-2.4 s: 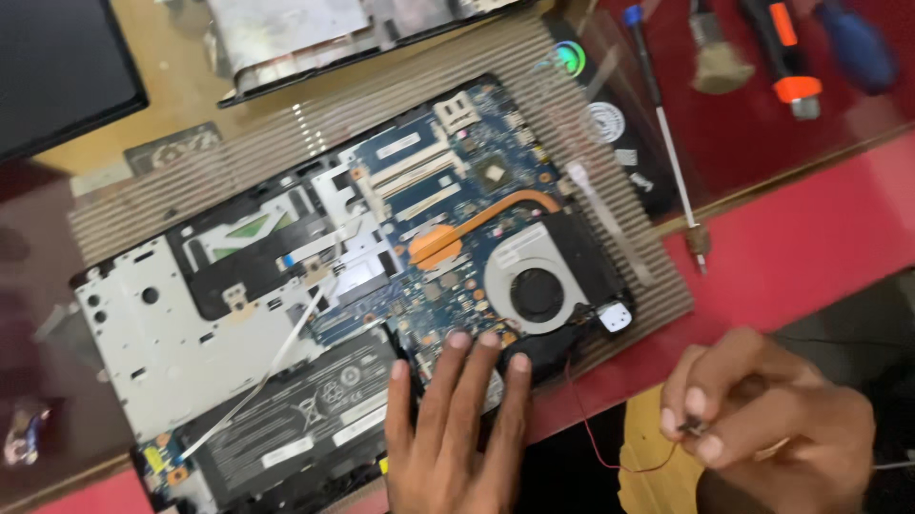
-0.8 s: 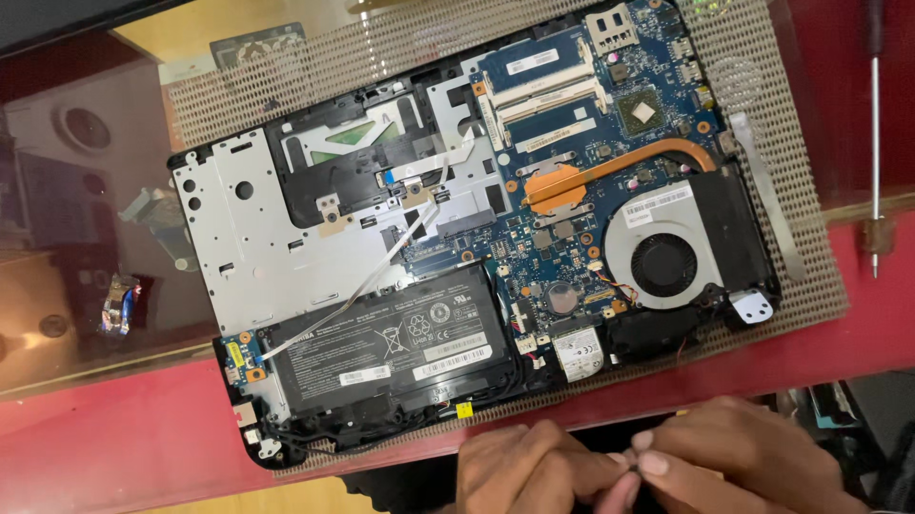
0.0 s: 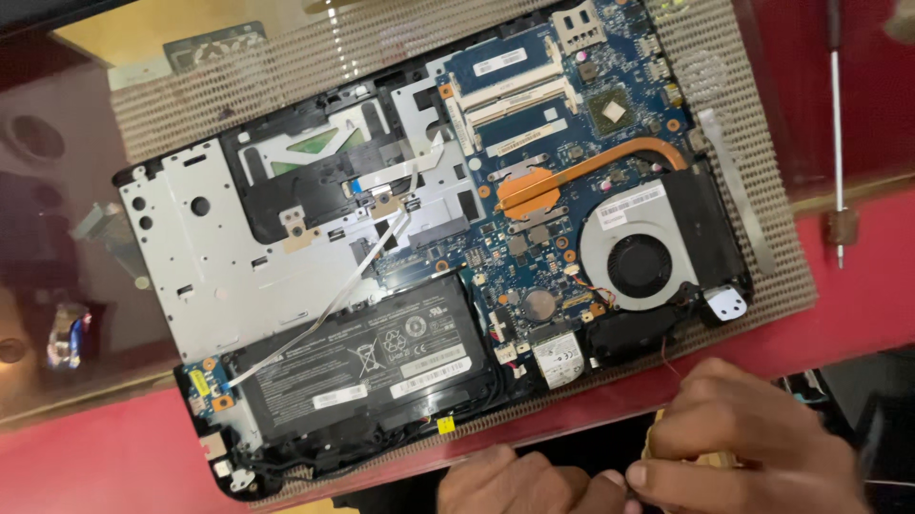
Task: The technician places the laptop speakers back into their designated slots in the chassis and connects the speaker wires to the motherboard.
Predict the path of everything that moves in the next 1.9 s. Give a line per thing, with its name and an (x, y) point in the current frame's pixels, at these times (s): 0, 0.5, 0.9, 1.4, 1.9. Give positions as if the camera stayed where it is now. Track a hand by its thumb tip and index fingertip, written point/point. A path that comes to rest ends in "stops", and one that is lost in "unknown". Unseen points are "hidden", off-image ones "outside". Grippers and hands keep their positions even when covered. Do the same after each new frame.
thin red and black speaker wire with connector: (669, 374) (692, 378) (760, 376) (757, 383) (744, 394)
left hand: (630, 484)/(605, 501) (629, 393)/(623, 355) (657, 397)/(638, 332) (669, 393)/(648, 330) (670, 401)/(643, 335)
right hand: (624, 501)/(632, 485) (728, 392)/(744, 377) (782, 299)/(812, 295) (767, 311)/(787, 296) (747, 377)/(714, 364)

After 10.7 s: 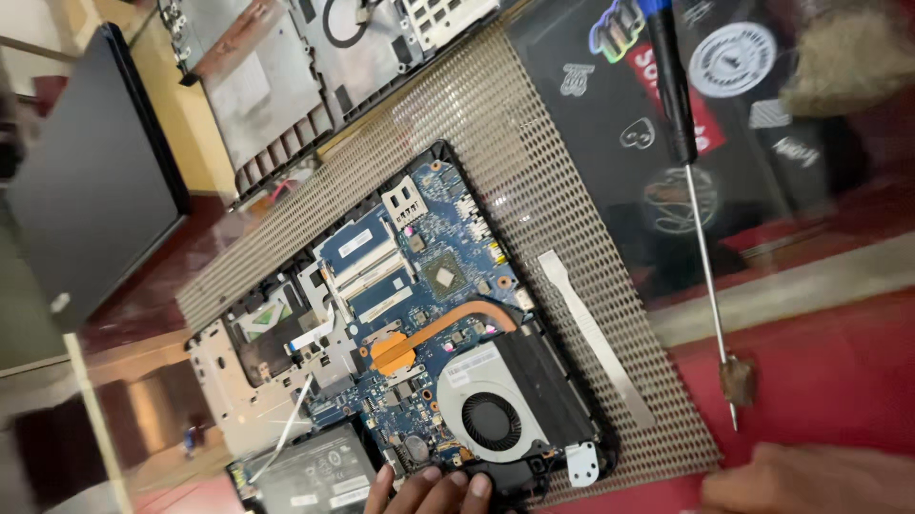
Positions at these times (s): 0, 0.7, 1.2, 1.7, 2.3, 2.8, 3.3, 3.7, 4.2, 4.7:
thin red and black speaker wire with connector: hidden (523, 440) (521, 441) (494, 460) (424, 503) outside outside outside outside outside
right hand: outside (525, 352)/(508, 330) (519, 352)/(508, 335) (504, 404)/(483, 381) outside outside outside outside outside outside

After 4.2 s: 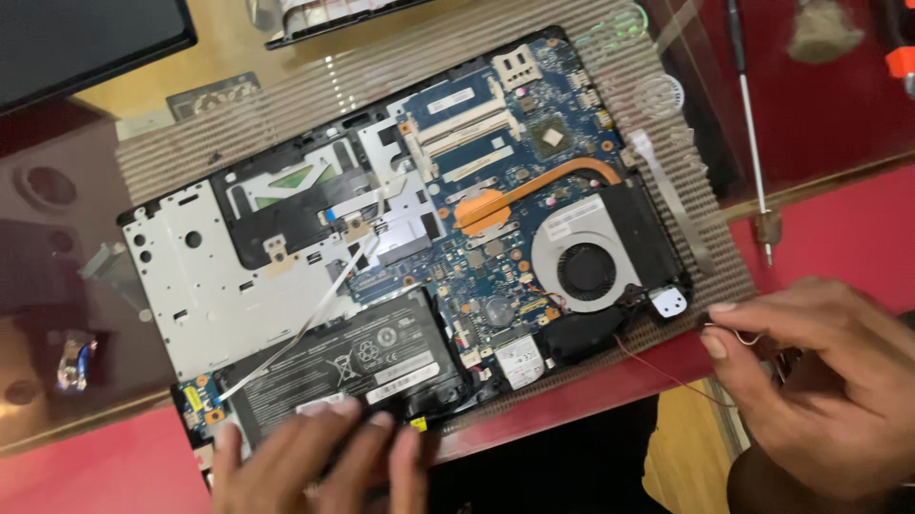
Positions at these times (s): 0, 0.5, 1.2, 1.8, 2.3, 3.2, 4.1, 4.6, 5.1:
thin red and black speaker wire with connector: (686, 385) (605, 348) (565, 305) (596, 422) (590, 449) (635, 368) (702, 380) (772, 316) (719, 308)
left hand: (413, 431)/(394, 429) (354, 419)/(335, 412) (388, 436)/(362, 422) (584, 459)/(565, 438) (556, 462)/(556, 453) (580, 491)/(598, 467) unknown
right hand: (705, 325)/(725, 314) (609, 322)/(599, 304) (569, 332)/(609, 260) (605, 482)/(606, 469) (607, 493)/(624, 495) (622, 482)/(624, 462) (741, 478)/(745, 459) (766, 350)/(816, 276) (768, 272)/(785, 254)

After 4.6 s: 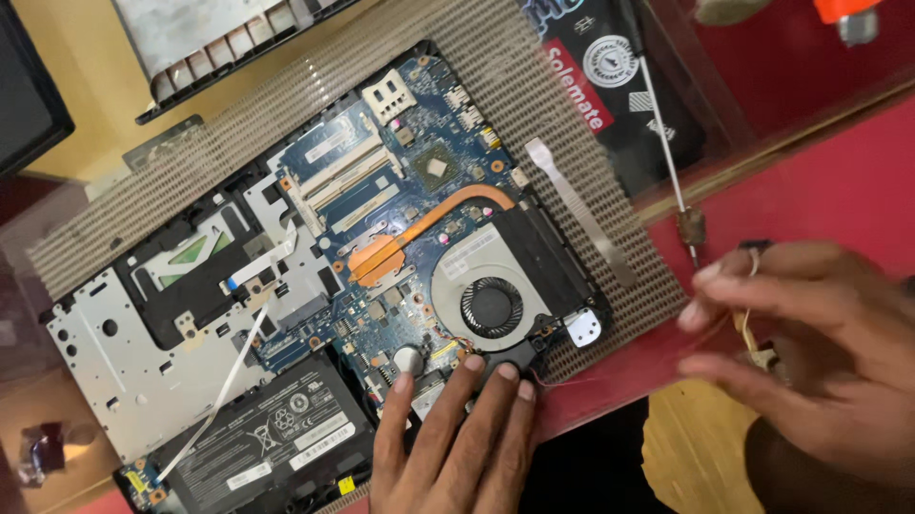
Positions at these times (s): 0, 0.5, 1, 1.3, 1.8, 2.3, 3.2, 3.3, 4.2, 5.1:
thin red and black speaker wire with connector: (686, 340) (645, 325) (661, 321) (629, 346) (593, 382) (623, 366) (627, 293) (622, 294) (609, 287) (619, 345)
left hand: (531, 412)/(533, 398) (512, 411)/(524, 399) (533, 408)/(536, 395) (529, 410)/(539, 386) (538, 400)/(538, 390) (531, 407)/(534, 392) (547, 425)/(548, 395) (564, 422)/(550, 383) (602, 434)/(563, 358) (562, 464)/(530, 386)
right hand: (687, 375)/(723, 294) (693, 279)/(705, 260) (698, 307)/(718, 287) (675, 334)/(681, 327) (594, 338)/(597, 321) (618, 365)/(637, 318) (639, 269)/(684, 259) (637, 264)/(684, 255) (609, 252)/(654, 244) (646, 337)/(666, 307)

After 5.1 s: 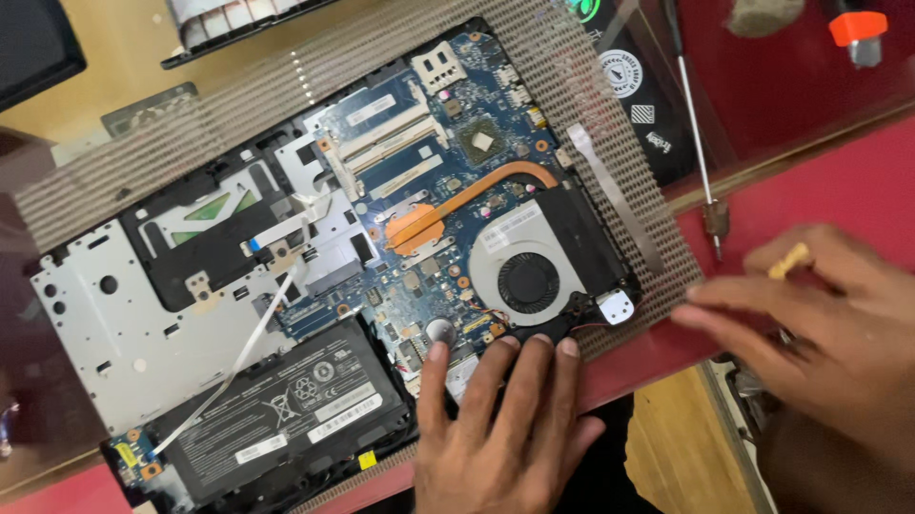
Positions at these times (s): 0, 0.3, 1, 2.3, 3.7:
thin red and black speaker wire with connector: (650, 323) (684, 322) (574, 365) (467, 426) (542, 373)
left hand: (606, 429)/(571, 355) (582, 441)/(569, 374) (511, 465)/(494, 457) (444, 477)/(448, 484) (487, 507)/(501, 509)
right hand: (677, 316)/(699, 286) (805, 354)/(786, 331) (578, 422)/(553, 409) (508, 447)/(528, 387) outside

